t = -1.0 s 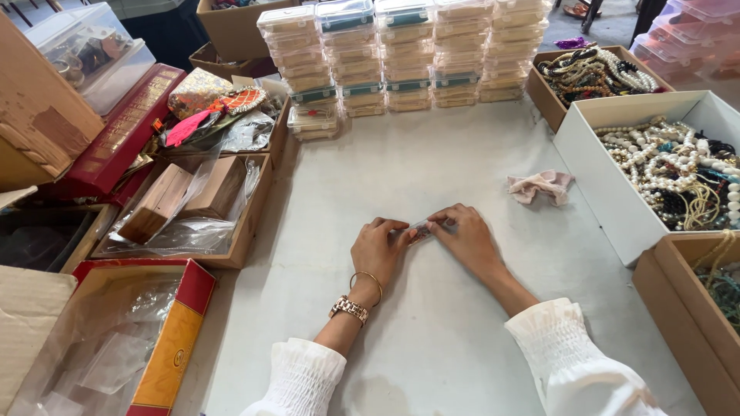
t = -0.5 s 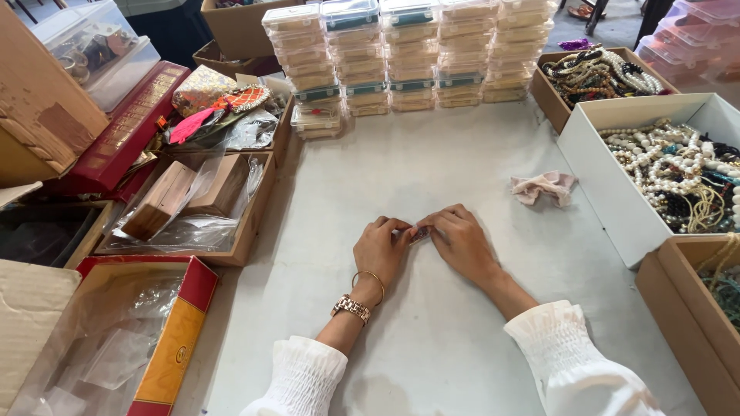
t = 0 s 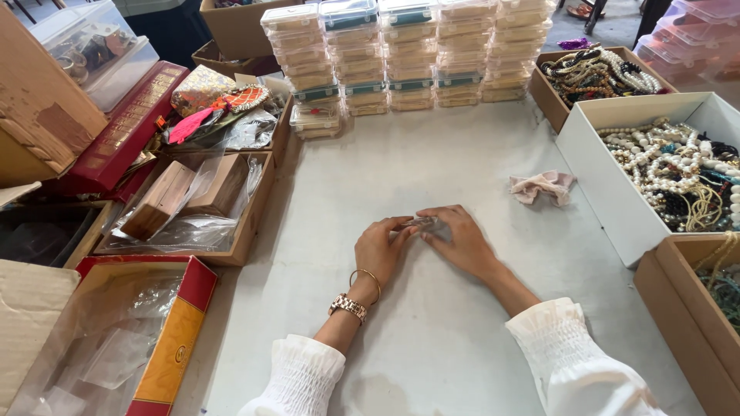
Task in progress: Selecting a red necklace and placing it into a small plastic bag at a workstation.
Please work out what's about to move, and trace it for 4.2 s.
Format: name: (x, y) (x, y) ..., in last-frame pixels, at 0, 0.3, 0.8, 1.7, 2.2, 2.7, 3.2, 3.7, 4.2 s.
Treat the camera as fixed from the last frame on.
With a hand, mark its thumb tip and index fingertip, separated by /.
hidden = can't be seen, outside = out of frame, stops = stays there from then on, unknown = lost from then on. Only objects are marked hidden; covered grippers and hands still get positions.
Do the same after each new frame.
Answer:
small clear plastic bag with necklace: (421, 224) (420, 221) (422, 217) (425, 232) (423, 231) (425, 229) (420, 224) (385, 216) (377, 212)
left hand: (413, 229)/(409, 219) (410, 221)/(405, 214) (418, 228)/(404, 208) (417, 229)/(415, 226) (414, 230)/(413, 227) (421, 235)/(414, 226) (422, 231)/(411, 212) (386, 218)/(371, 207) (383, 217)/(371, 204)
right hand: (426, 236)/(421, 213) (433, 220)/(429, 209) (433, 221)/(434, 199) (432, 224)/(430, 211) (434, 227)/(429, 223) (432, 236)/(427, 216) (435, 221)/(431, 212) (439, 213)/(437, 201) (438, 215)/(435, 205)

